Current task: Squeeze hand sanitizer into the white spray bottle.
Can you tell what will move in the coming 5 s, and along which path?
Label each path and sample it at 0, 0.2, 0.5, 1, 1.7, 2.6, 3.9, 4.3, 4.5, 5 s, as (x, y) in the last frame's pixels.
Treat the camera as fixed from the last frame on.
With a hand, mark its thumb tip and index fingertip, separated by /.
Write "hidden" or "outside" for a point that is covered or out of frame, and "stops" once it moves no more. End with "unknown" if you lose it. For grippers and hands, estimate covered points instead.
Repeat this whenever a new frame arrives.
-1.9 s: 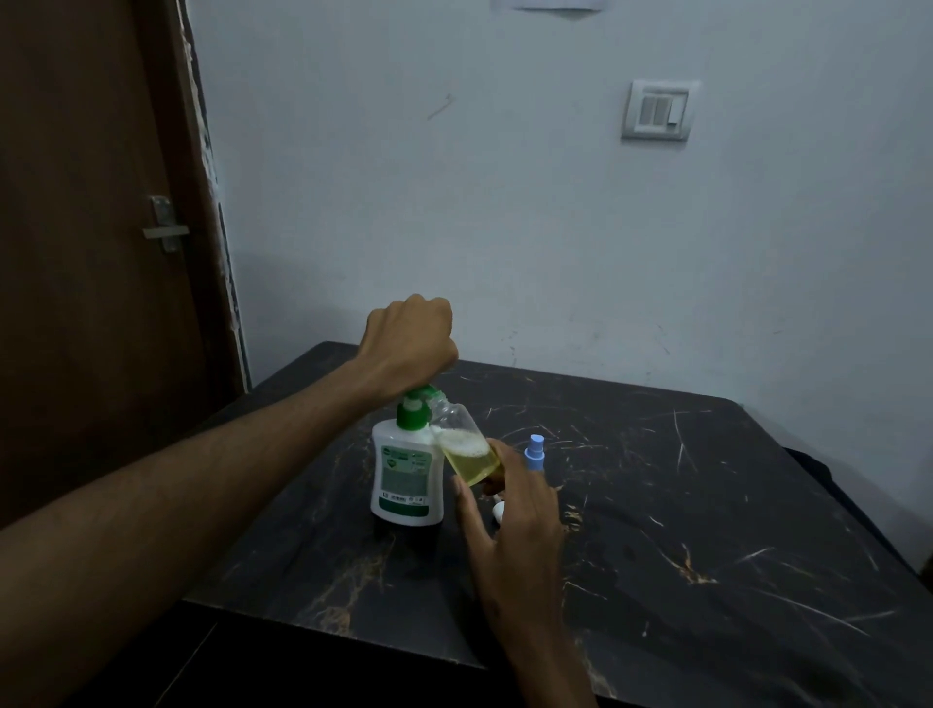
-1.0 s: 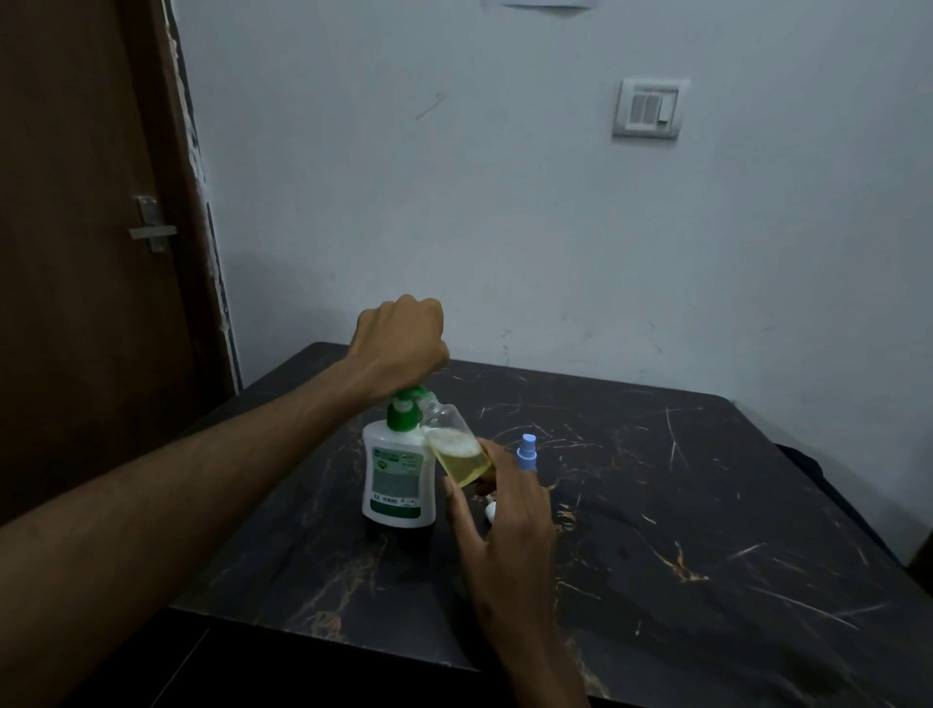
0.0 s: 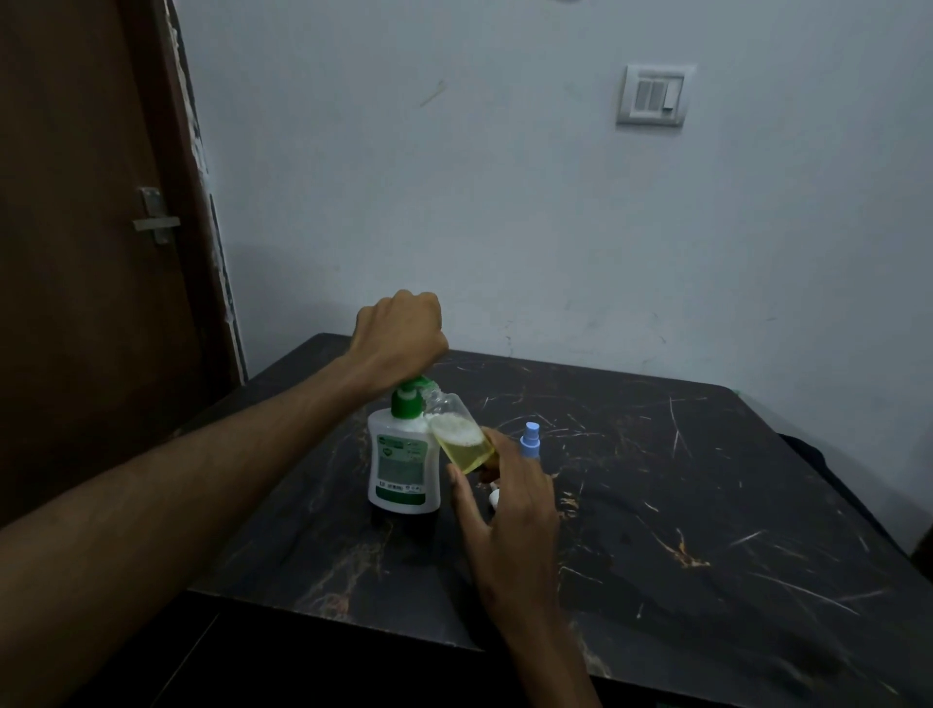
left hand: (424, 335)/(424, 338) (430, 330)/(432, 330) (428, 332)/(430, 335) (431, 328)/(430, 327) (430, 328)/(429, 328) (432, 338)/(442, 346) (422, 343)/(431, 351) (423, 339)/(432, 349) stops

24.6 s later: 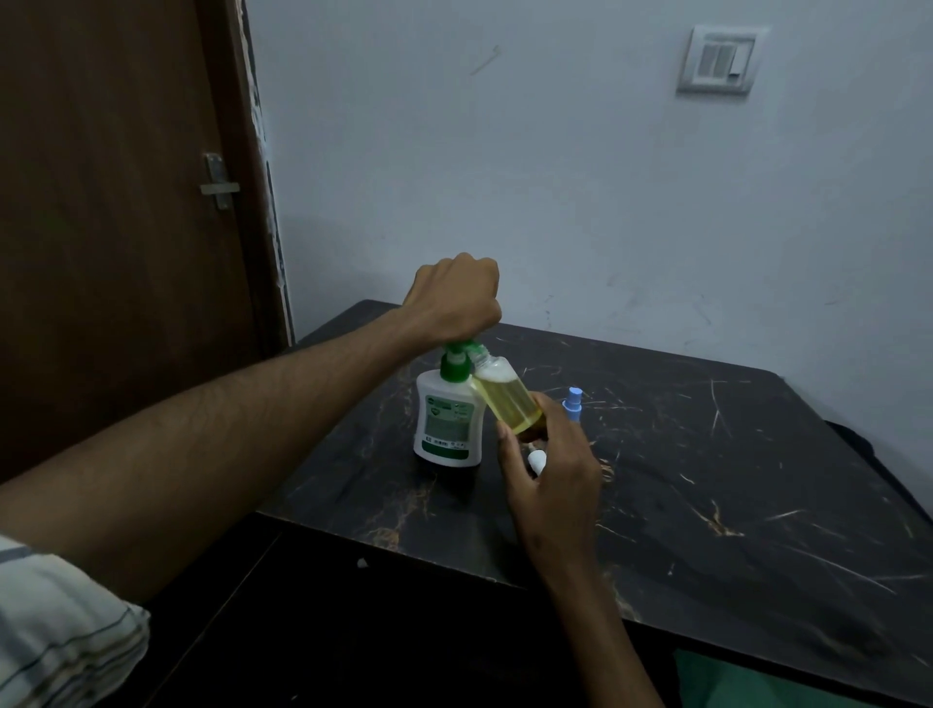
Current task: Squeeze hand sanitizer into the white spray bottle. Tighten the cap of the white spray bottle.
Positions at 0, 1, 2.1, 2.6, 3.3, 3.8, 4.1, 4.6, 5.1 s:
small clear spray bottle with yellow liquid: (506, 394) (506, 394) (506, 395) (520, 390) (536, 383) (538, 381) (539, 380) (540, 379) (507, 403)
left hand: (477, 300)/(481, 297) (477, 305)/(483, 302) (474, 305)/(480, 303) (466, 292)/(472, 288) (462, 292)/(466, 294) (445, 300)/(464, 313) (441, 299)/(463, 316) (493, 390)/(481, 410) (524, 418)/(514, 405)
right hand: (502, 429)/(522, 398) (502, 428)/(519, 400) (502, 427)/(518, 401) (518, 418)/(534, 398) (535, 412)/(545, 398) (537, 410)/(538, 400) (539, 411)/(537, 404) (540, 411)/(538, 400) (514, 448)/(510, 420)

